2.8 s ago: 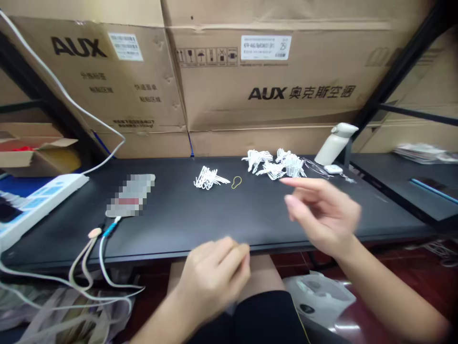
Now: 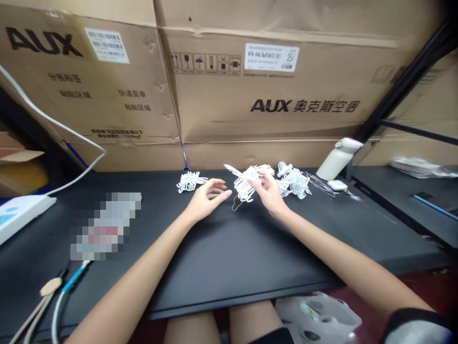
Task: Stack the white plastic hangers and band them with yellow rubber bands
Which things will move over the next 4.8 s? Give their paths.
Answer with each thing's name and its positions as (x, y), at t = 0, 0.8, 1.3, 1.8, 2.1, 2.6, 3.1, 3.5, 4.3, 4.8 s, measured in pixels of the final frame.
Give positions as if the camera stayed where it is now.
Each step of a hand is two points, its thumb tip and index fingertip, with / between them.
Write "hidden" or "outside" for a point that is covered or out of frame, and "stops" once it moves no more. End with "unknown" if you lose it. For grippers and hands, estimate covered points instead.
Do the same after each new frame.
bundle of white plastic hangers: (247, 182) (232, 197) (230, 205) (222, 198) (224, 201) (229, 222) (229, 225) (223, 222) (226, 215) (239, 216)
yellow rubber band: hidden (223, 193) (220, 202) (212, 196) (214, 198) (225, 211) (228, 212) (220, 207) (222, 204) (233, 209)
left hand: (230, 194)/(226, 185) (242, 211)/(242, 201) (243, 211)/(242, 207) (236, 204)/(238, 204) (236, 209)/(241, 204) (227, 237)/(240, 242) (237, 234)/(231, 248) (230, 229)/(247, 234) (238, 222)/(238, 217) (250, 220)/(243, 191)
right hand: (250, 180)/(253, 173) (249, 201)/(248, 197) (243, 207)/(242, 207) (244, 200)/(242, 201) (243, 206)/(242, 207) (247, 213)/(245, 213) (246, 222)/(244, 222) (245, 206)/(245, 208) (242, 196)/(237, 197) (240, 207)/(237, 197)

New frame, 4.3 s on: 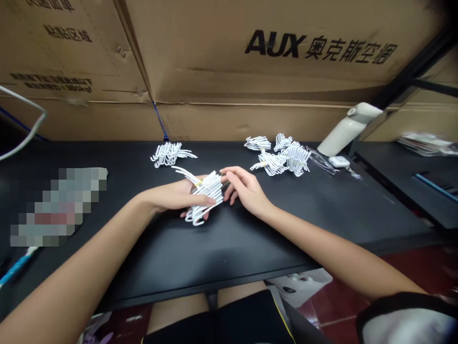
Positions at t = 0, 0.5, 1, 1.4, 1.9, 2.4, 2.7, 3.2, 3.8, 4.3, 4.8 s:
bundle of white plastic hangers: (205, 196) (222, 197) (229, 201) (235, 197) (236, 200) (238, 204) (243, 194) (239, 198) (237, 195) (236, 198) (236, 203)
yellow rubber band: (199, 183) (214, 189) (225, 188) (230, 184) (229, 187) (231, 194) (239, 182) (234, 188) (230, 184) (228, 187) (227, 193)
left hand: (218, 205)/(220, 198) (233, 203)/(228, 167) (238, 206)/(241, 178) (227, 192)/(227, 186) (229, 196)/(230, 185) (227, 197)/(224, 193) (232, 193)/(230, 184) (230, 190)/(228, 184) (225, 184)/(226, 180) (229, 195)/(230, 186) (228, 199)/(224, 192)
right hand: (226, 174)/(220, 174) (221, 187)/(219, 175) (231, 179)/(230, 186) (235, 177)/(238, 182) (235, 178)/(236, 184) (231, 183)/(231, 190) (238, 173)/(236, 181) (234, 176)/(233, 182) (232, 172)/(235, 180) (231, 177)/(231, 177) (229, 181)/(231, 184)

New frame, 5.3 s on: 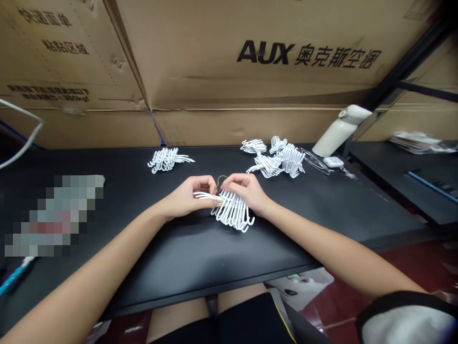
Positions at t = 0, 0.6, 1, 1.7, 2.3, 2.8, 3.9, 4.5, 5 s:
bundle of white plastic hangers: (233, 208) (234, 204) (235, 197) (234, 202) (236, 210) (235, 213) (235, 204) (237, 202) (239, 200)
yellow rubber band: (222, 199) (224, 194) (226, 185) (226, 190) (224, 201) (222, 206) (224, 195) (226, 192) (230, 191)
left hand: (222, 204)/(212, 197) (222, 196)/(221, 191) (218, 196)/(226, 185) (220, 196)/(224, 189) (219, 199)/(224, 199) (221, 206)/(221, 208) (221, 192)/(217, 195) (219, 189)/(215, 192) (220, 194)/(228, 192)
right hand: (224, 188)/(224, 191) (228, 183)/(228, 187) (233, 178)/(231, 182) (230, 181)/(229, 184) (228, 188)/(228, 190) (226, 194)/(225, 195) (228, 187)/(229, 187) (230, 183)/(231, 185) (233, 179)/(233, 182)

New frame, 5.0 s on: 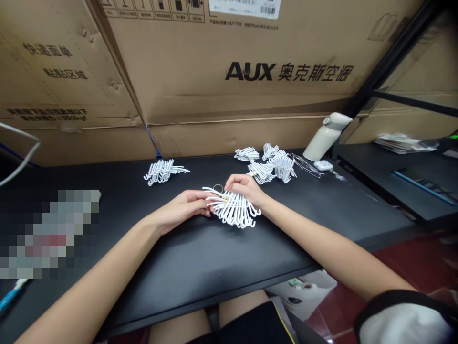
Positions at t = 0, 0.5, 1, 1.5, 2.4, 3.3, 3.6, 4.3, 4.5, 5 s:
bundle of white plastic hangers: (234, 208) (235, 204) (232, 202) (225, 204) (225, 209) (237, 225) (239, 227) (241, 214) stops
yellow rubber band: (225, 200) (226, 196) (223, 191) (217, 188) (217, 195) (219, 217) (218, 220) (214, 197) (215, 204) (215, 204)
left hand: (216, 204)/(223, 201) (221, 208)/(218, 198) (217, 202)/(211, 191) (211, 200)/(216, 194) (201, 187)/(202, 188) (217, 204)/(216, 217) (217, 214)/(209, 221) (210, 192)/(214, 202) (215, 203)/(217, 207) (216, 206)/(207, 205)
right hand: (228, 188)/(228, 190) (229, 185)/(228, 187) (228, 183)/(228, 187) (220, 185)/(224, 190) (221, 192)/(227, 195) (222, 210)/(224, 209) (222, 213)/(224, 212) (225, 199)/(230, 199) stops

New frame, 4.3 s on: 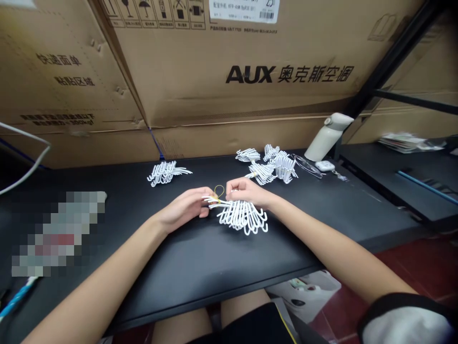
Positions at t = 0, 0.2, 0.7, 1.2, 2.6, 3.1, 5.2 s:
bundle of white plastic hangers: (241, 214) (243, 216) (242, 216) (242, 214) (255, 192) (247, 195) (224, 210)
left hand: (211, 193)/(215, 202) (215, 203)/(218, 207) (217, 206)/(208, 205) (221, 207)/(217, 206) (215, 198)/(209, 197) (210, 195)/(209, 194) (244, 222)/(236, 215)
right hand: (226, 199)/(231, 199) (226, 203)/(231, 202) (225, 202)/(230, 201) (229, 201)/(232, 200) (240, 180)/(245, 184) (235, 184)/(239, 186) (217, 188)/(222, 200)

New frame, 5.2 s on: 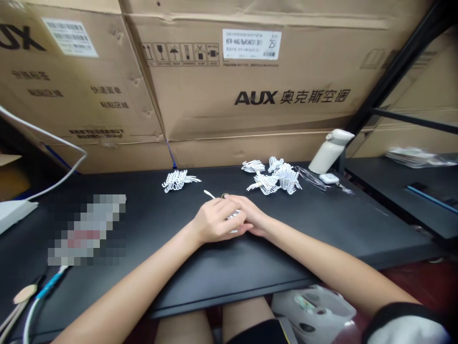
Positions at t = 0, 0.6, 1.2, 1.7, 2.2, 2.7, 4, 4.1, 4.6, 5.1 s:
bundle of white plastic hangers: (177, 180) (177, 180) (177, 180) (177, 180) (177, 180) (181, 177) (162, 175) stops
bundle of white plastic hangers: (231, 215) (219, 172) (211, 168) (214, 171) (214, 173) (206, 174) (202, 173) stops
yellow rubber band: (225, 199) (225, 199) (225, 199) (225, 199) (225, 199) (225, 199) (225, 199) (225, 199) (226, 199) (216, 197)
left hand: (249, 228)/(241, 221) (210, 161)/(213, 162) (196, 166)/(202, 166) (211, 169)/(210, 168) unknown
right hand: (225, 195)/(229, 206) (238, 177)/(230, 182) (215, 173)/(221, 172) (221, 170)/(225, 178) (226, 170)/(226, 173) (219, 184)/(220, 181) (251, 168)/(256, 160) (247, 170)/(254, 160) (245, 172)/(250, 161) (246, 173)/(249, 162)

